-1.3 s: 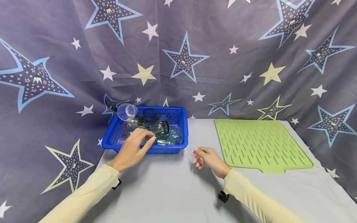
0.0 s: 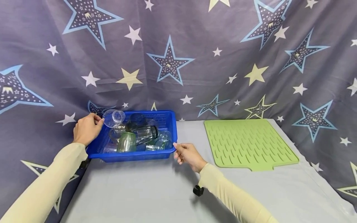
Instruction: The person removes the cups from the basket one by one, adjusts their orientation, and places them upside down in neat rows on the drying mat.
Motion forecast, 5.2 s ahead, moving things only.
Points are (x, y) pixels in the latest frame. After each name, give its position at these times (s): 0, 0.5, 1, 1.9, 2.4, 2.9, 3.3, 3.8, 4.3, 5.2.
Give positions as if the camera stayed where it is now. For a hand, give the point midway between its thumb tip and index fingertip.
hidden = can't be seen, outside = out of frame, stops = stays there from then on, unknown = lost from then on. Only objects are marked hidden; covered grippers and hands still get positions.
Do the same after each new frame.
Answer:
clear plastic cup: (114, 118) (114, 117) (114, 118) (114, 118) (116, 114) (127, 115) (137, 116) (151, 122) (165, 129) (191, 130)
left hand: (99, 120) (100, 120) (103, 123) (101, 121) (105, 120) (115, 121) (125, 121) (138, 127) (151, 133) (170, 150)
right hand: (169, 148) (169, 148) (170, 147) (170, 147) (169, 147) (169, 148) (170, 147) (173, 138) (173, 129) (196, 126)

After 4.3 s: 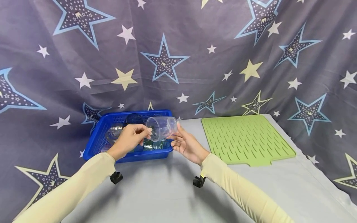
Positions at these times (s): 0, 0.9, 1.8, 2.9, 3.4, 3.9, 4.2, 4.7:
clear plastic cup: (162, 128) (188, 128) (218, 124) (248, 121) (256, 119) (260, 119) (263, 119) (263, 119)
left hand: (148, 132) (167, 149) (167, 150) stops
right hand: (170, 127) (193, 124) (221, 118) (249, 115) (258, 114) (262, 113) (265, 114) (265, 114)

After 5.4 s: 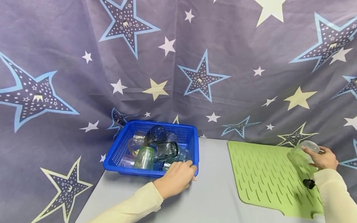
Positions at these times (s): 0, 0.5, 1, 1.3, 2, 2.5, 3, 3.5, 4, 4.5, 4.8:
right hand: (307, 147) (304, 149) (303, 153) (307, 156) (293, 159) (277, 159) (257, 160) (236, 166) (219, 170) (198, 172) (192, 171)

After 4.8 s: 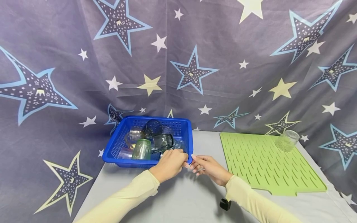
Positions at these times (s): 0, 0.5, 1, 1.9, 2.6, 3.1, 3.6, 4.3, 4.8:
amber tinted glass: (132, 139) (132, 139) (132, 139) (131, 138) (130, 137) (128, 133) (129, 128) (137, 126) (141, 125)
left hand: (182, 164) (182, 162) (140, 136) (125, 143) (120, 137) (118, 134) (118, 130) (124, 125) (126, 125)

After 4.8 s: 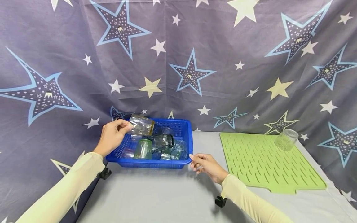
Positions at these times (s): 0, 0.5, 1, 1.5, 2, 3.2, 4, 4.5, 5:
amber tinted glass: (142, 125) (145, 124) (159, 128) (172, 134) (182, 135) (214, 136) (244, 139) (261, 142) (276, 145)
left hand: (128, 126) (132, 125) (145, 128) (158, 133) (167, 135) (185, 162) stops
right hand: (186, 158) (185, 158) (186, 154) (181, 140) (185, 134) (215, 131) (243, 133) (259, 136) (276, 140)

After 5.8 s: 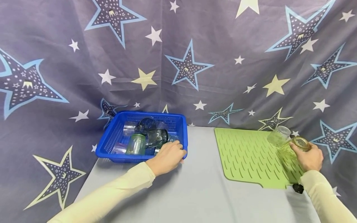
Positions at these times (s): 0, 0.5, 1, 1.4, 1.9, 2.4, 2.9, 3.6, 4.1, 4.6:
left hand: (180, 159) (180, 158) (179, 159) (179, 159) (179, 159) (179, 159) (177, 159) (171, 157) (168, 155) (165, 150)
right hand: (294, 144) (295, 145) (293, 145) (292, 144) (292, 147) (297, 146) (277, 142) (224, 143) (189, 154) (179, 157)

